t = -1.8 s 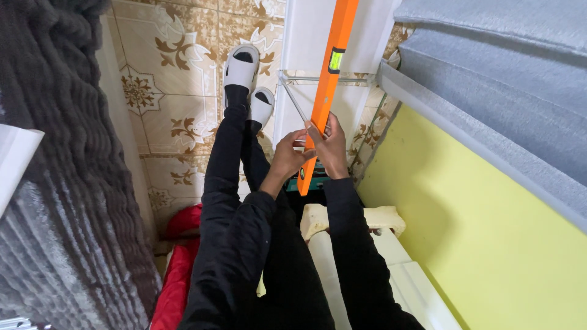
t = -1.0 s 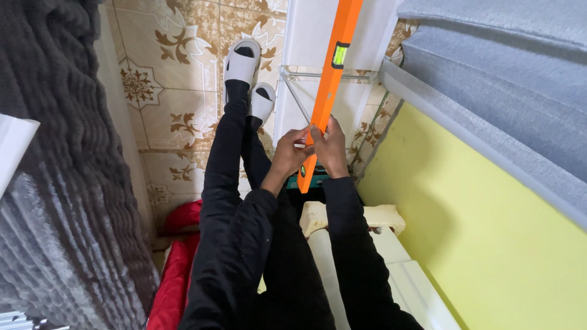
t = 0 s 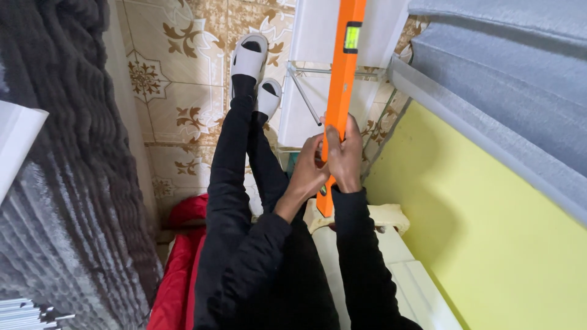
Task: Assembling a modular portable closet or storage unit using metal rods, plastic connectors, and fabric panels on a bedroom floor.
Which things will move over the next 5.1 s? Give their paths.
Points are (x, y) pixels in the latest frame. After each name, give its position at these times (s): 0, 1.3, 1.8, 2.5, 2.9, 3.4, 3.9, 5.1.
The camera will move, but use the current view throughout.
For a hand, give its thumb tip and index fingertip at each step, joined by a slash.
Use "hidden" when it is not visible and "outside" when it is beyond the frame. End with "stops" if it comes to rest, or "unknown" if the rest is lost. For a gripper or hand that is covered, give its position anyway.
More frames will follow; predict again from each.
orange spirit level: (345, 69) (243, 86) (239, 95) (239, 95) (239, 95) (303, 89) (344, 104) (333, 90)
left hand: (333, 159)/(325, 134) (260, 153)/(260, 153) (254, 151)/(256, 156) (256, 151)/(257, 157) (258, 154)/(257, 156) (305, 178)/(296, 158) (320, 204)/(312, 184) (317, 190)/(313, 174)
right hand: (332, 127)/(331, 114) (329, 110)/(322, 120) (331, 113)/(330, 126) (330, 117)/(331, 129) (331, 114)/(327, 129) (303, 150)/(298, 132) (327, 139)/(331, 130) (320, 127)/(326, 118)

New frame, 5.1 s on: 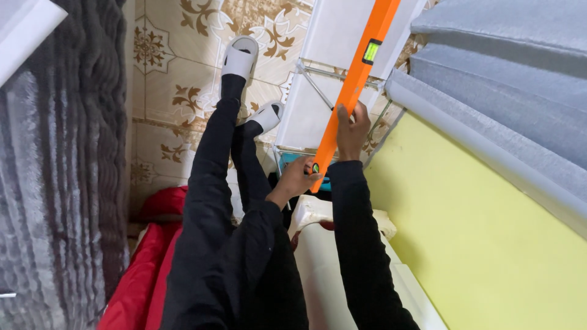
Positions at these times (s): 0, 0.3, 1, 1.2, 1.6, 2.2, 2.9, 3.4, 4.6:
orange spirit level: (359, 73) (357, 71) (356, 70) (359, 69) (360, 71) (366, 68) (261, 101) (280, 140) (333, 185)
left hand: (320, 176)/(318, 160) (320, 175)/(317, 158) (323, 170)/(319, 155) (327, 170)/(321, 154) (328, 171)/(321, 154) (325, 175)/(323, 158) (269, 226)/(256, 202) (278, 245)/(270, 227) (307, 242)/(299, 219)
right hand: (341, 106)/(346, 100) (340, 105)/(345, 99) (337, 107)/(346, 98) (337, 108)/(345, 102) (337, 111)/(347, 103) (343, 110)/(346, 106) (298, 172)/(298, 161) (322, 196)/(334, 196) (315, 204)/(317, 200)

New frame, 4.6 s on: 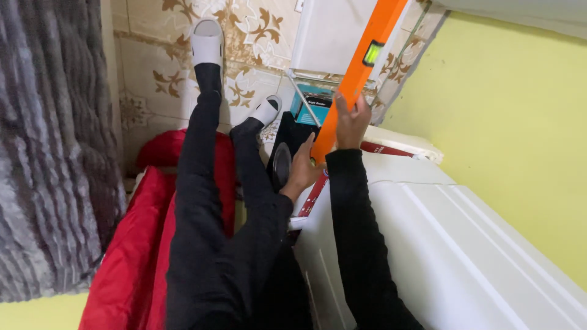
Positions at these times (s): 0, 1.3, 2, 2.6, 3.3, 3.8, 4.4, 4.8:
orange spirit level: (360, 72) (353, 64) (355, 62) (352, 61) (352, 60) (355, 58) (264, 62) (288, 50)
left hand: (324, 163)/(312, 132) (323, 155)/(314, 132) (323, 157)/(316, 134) (324, 157)/(318, 134) (325, 158)/(318, 136) (325, 159)/(321, 137) (286, 184)/(285, 173) (296, 169)/(296, 161)
right hand: (337, 94)/(339, 91) (334, 87)/(335, 83) (336, 86)/(337, 81) (333, 85)/(336, 81) (334, 84)/(337, 77) (334, 88)/(336, 85) (331, 130)/(331, 127) (335, 123)/(320, 133)

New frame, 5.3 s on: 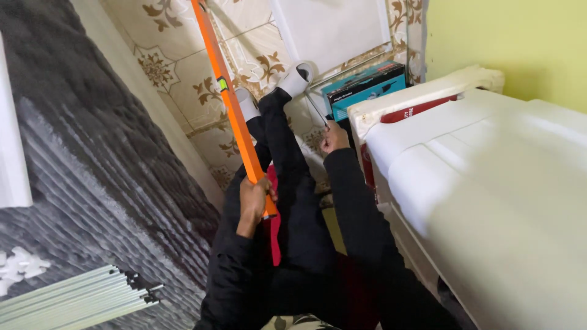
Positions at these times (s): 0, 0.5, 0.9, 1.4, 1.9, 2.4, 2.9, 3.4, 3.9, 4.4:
orange spirit level: (230, 103) (238, 99) (233, 96) (218, 69) (254, 73) (264, 68) (263, 71) (263, 63) stops
left hand: (266, 182)/(268, 178) (263, 175)/(266, 174) (261, 170)/(264, 173) (255, 169)/(252, 164) (269, 171)/(265, 162) (296, 153)/(272, 135) (291, 152)/(274, 132) (295, 148)/(277, 127) (296, 146)/(278, 124) (298, 145)/(280, 122)
right hand: (329, 121)/(328, 129) (327, 125)/(328, 132) (328, 124)/(328, 131) (301, 117)/(300, 115) (239, 91)/(250, 86) (244, 91)/(247, 80) (250, 88)/(254, 80) (247, 85)/(251, 78) (246, 82)/(250, 76) (240, 82)/(245, 74)

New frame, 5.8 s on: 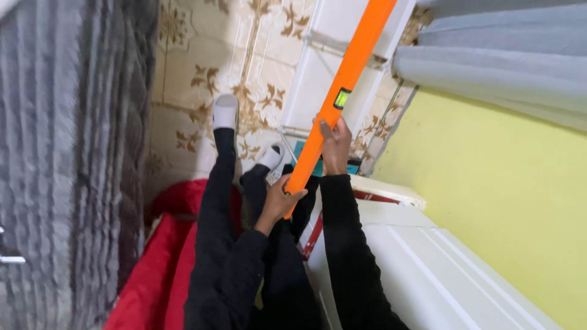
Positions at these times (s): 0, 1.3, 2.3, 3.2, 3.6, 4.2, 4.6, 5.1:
orange spirit level: (334, 105) outside outside outside outside outside outside outside
left hand: (305, 191)/(297, 174) outside outside outside outside outside outside outside
right hand: (322, 120)/(322, 114) outside outside outside outside outside outside outside

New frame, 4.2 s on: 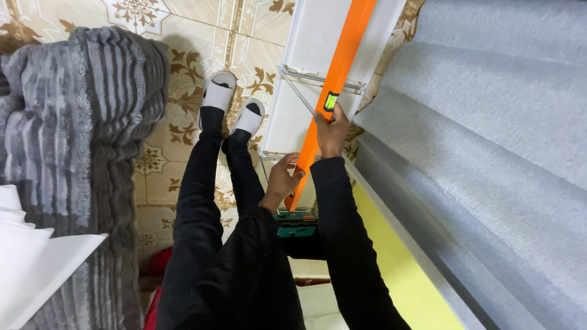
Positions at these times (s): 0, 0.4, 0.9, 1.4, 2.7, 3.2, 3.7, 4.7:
left hand: (303, 173)/(297, 152) (303, 172)/(298, 153) (301, 173)/(299, 155) (301, 172)/(298, 153) (300, 172)/(296, 154) (300, 172)/(297, 154) (300, 171)/(297, 154) (324, 133)/(302, 103)
right hand: (316, 112)/(321, 104) (310, 119)/(314, 114) (331, 87)/(340, 76) (355, 49)/(337, 53) (350, 49)/(331, 58) (350, 48)/(330, 57) (350, 48)/(331, 59) (350, 41)/(334, 46)

